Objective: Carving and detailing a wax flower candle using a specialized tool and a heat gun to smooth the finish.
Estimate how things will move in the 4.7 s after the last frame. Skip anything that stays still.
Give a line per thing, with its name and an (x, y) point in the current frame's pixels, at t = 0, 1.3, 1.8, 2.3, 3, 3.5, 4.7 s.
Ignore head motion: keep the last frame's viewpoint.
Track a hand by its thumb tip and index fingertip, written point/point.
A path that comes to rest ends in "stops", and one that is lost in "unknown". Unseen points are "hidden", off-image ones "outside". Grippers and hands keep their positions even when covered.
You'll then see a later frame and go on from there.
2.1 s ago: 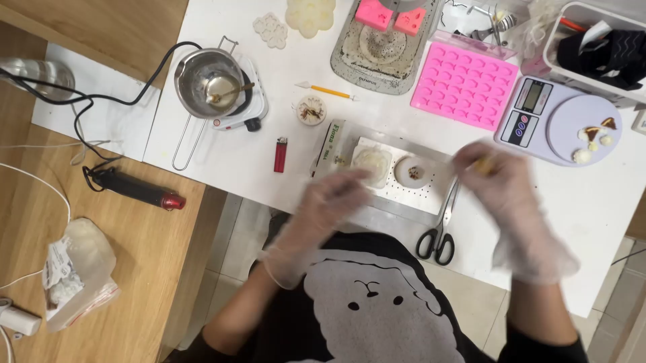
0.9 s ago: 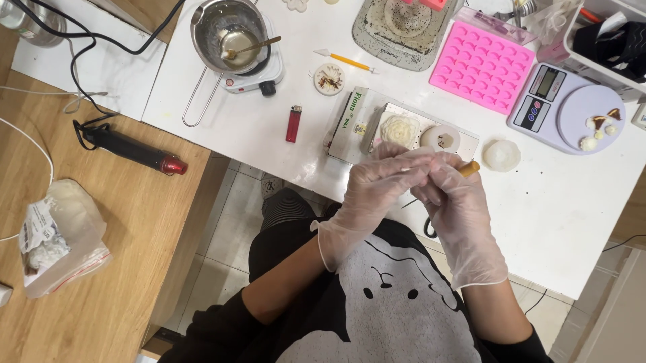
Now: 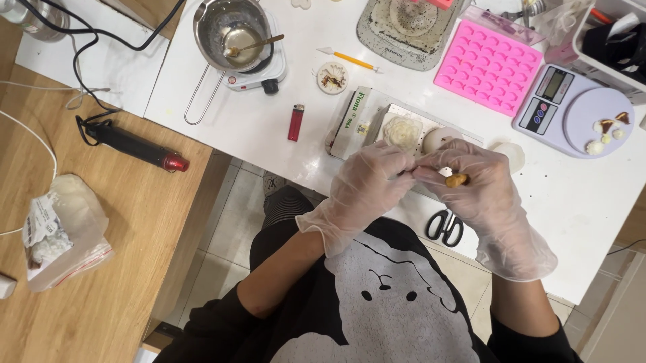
wooden-handled needle tool: (458, 179) (420, 142) (418, 141) (415, 149) (437, 142) (459, 150) (463, 164)
thin white candle wick: (412, 170) hidden hidden hidden hidden (425, 132) hidden
left hand: (416, 176)/(409, 171) (403, 146)/(405, 102) (401, 144)/(406, 102) (403, 142)/(405, 101) (406, 147)/(406, 96) (413, 137)/(406, 137) (414, 155)/(420, 157)
right hand: (417, 176)/(421, 164) (407, 136)/(411, 128) (405, 136)/(411, 128) (398, 138)/(414, 136) (414, 125)/(422, 127) (419, 139)/(426, 130) (421, 159)/(427, 150)

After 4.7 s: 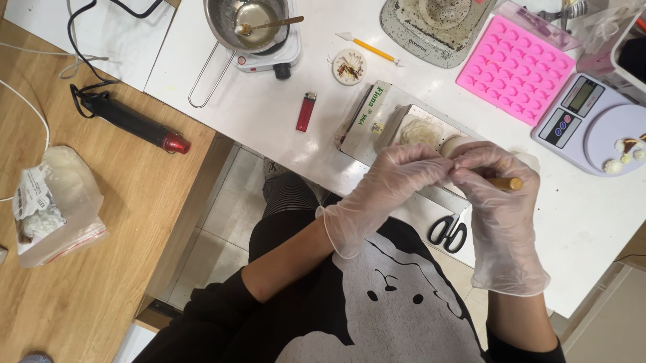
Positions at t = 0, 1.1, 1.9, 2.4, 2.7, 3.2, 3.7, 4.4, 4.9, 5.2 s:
wooden-handled needle tool: (501, 184) (493, 169) (437, 158) (433, 155) (431, 154) (429, 153) (446, 150) (434, 152) stops
left hand: (447, 168)/(451, 170) (435, 168)/(432, 121) (423, 149)/(430, 114) (424, 146)/(431, 115) (423, 144)/(431, 115) (424, 147)/(431, 115) (422, 154)/(431, 113) stops
right hand: (454, 173)/(462, 165) (455, 158)/(455, 158) (422, 147)/(438, 145) (419, 150)/(434, 142) (420, 150)/(434, 140) (422, 151)/(434, 133) (427, 150)/(439, 138) (429, 142)/(432, 134) (423, 135)/(435, 137) (425, 134)/(434, 135)

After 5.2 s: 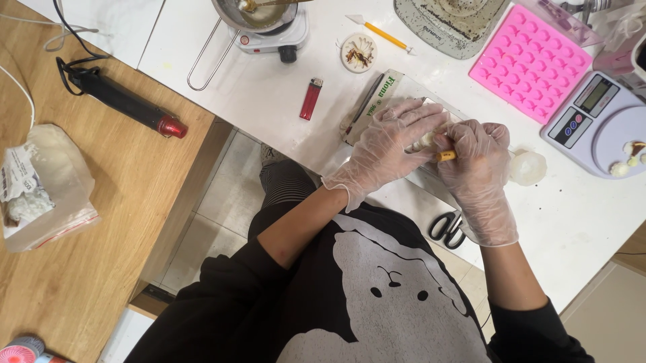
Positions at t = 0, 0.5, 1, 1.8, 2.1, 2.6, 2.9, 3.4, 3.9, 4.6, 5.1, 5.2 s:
wooden-handled needle tool: (447, 155) (463, 155) (484, 161) (549, 165) (492, 173) (474, 176) (471, 174) (471, 169) (471, 158) (491, 162) (482, 161) (485, 161)
right hand: (436, 136)/(446, 138) (434, 145)/(451, 134) (475, 154)/(475, 148) (550, 148)/(521, 153) (464, 160)/(464, 166) (446, 161)/(455, 163) (445, 159)/(455, 160) (443, 157)/(456, 168) (442, 154)/(449, 152) (463, 152)/(464, 153) (454, 151)/(455, 152) (455, 152)/(456, 153)

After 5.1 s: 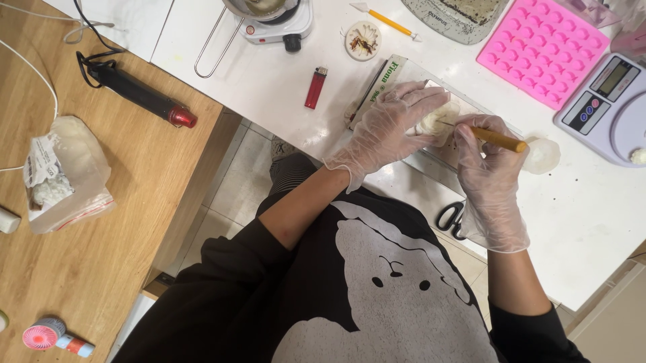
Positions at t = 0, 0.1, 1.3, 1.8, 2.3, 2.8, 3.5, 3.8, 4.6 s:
wooden-handled needle tool: (487, 135) (489, 136) (483, 136) (477, 140) (484, 141) (480, 142) stops

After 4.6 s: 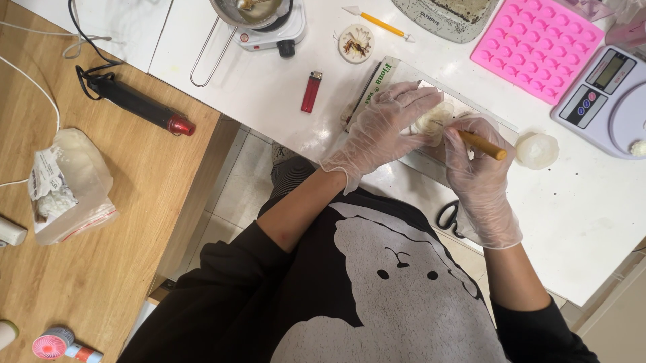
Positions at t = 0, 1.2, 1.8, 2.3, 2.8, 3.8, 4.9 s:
white wax flower candle: (432, 119) (431, 119) (431, 119) (424, 118) (438, 104) (617, 84) (617, 101)
wooden-handled needle tool: (472, 140) (476, 143) (472, 137) (546, 138) (590, 155) (587, 171) (589, 227)
left hand: (429, 143)/(439, 97) (426, 143)/(440, 98) (426, 144)/(438, 98) (432, 146)/(434, 93) (430, 95)/(446, 87) (603, 100)/(612, 55) (588, 79)/(614, 81)
right hand: (443, 126)/(448, 132) (446, 130)/(453, 134) (442, 127)/(446, 130) (513, 121)/(515, 128) (572, 127)/(558, 125) (590, 106)/(622, 108) (600, 155)/(627, 130)

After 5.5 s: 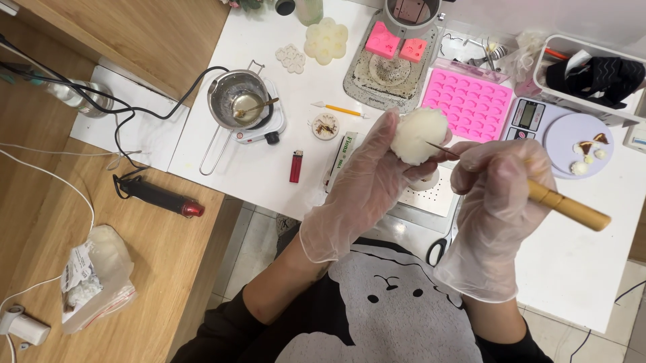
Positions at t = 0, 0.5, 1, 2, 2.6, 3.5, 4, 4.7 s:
white wax flower candle: (420, 136) (425, 140) (428, 141) (424, 142) (420, 146) (400, 137) (403, 141) (409, 142)
wooden-handled needle tool: (535, 192) (525, 200) (517, 197) (550, 195) (481, 160) (467, 178) (453, 181) (450, 182)
thin white candle wick: hidden hidden hidden (395, 128) (409, 135) (428, 143) hidden hidden
left hand: (382, 114)/(427, 119) (389, 121)/(429, 121) (395, 122)/(435, 124) (425, 169)/(426, 116) (445, 180)/(426, 109) (367, 115)/(407, 95) (375, 123)/(414, 93) (380, 125)/(421, 97)
right hand: (509, 162)/(487, 176) (495, 165)/(478, 176) (489, 165)/(476, 175) (527, 168)/(495, 185) (448, 148)/(436, 123) (429, 146)/(448, 125) (424, 151)/(437, 152) (426, 156)/(438, 151)

